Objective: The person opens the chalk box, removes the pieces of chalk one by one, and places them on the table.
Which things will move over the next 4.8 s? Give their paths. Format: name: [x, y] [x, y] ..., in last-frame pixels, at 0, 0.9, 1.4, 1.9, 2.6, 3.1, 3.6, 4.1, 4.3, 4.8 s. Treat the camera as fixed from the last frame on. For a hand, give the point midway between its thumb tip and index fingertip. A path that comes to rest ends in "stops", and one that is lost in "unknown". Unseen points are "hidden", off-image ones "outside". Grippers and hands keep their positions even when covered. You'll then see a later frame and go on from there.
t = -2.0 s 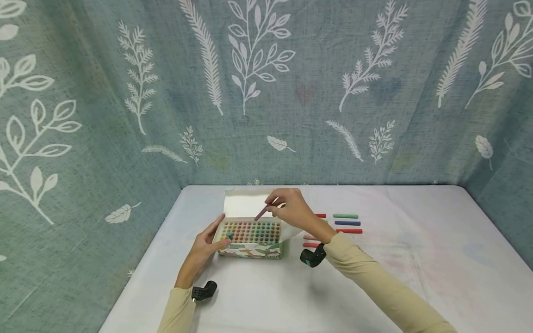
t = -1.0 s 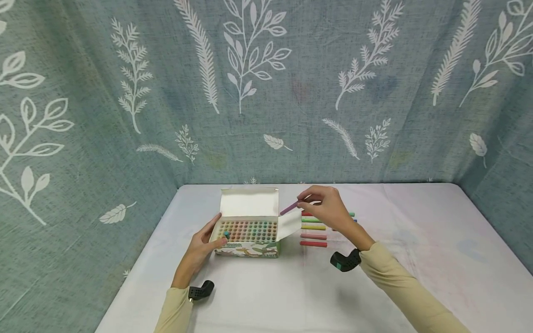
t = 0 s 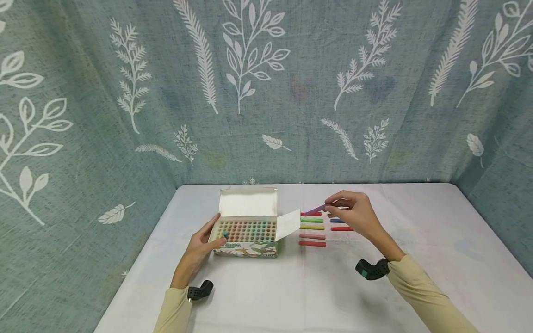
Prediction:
purple chalk stick: [317, 209] [332, 223] [339, 230] [346, 236] stops
right hand: [315, 206] [334, 220] [341, 227] [346, 233] [347, 238] [345, 237] [324, 226] [297, 219] [288, 217] [264, 218]

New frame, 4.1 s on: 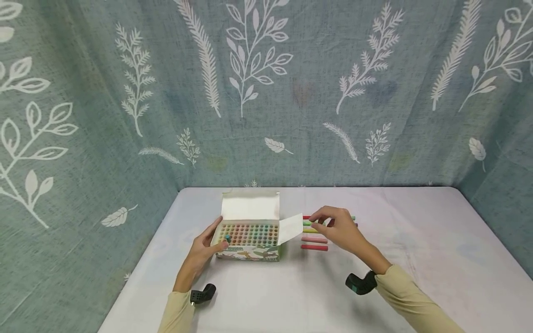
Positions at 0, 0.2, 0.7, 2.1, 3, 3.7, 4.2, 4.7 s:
teal chalk stick: [227, 239] [227, 239] [227, 239] [227, 239] [226, 240] [228, 234] [238, 224] [255, 221]
right hand: [300, 223] [291, 221] [267, 222] [223, 230] [214, 236] [213, 225] [228, 218] [248, 213]

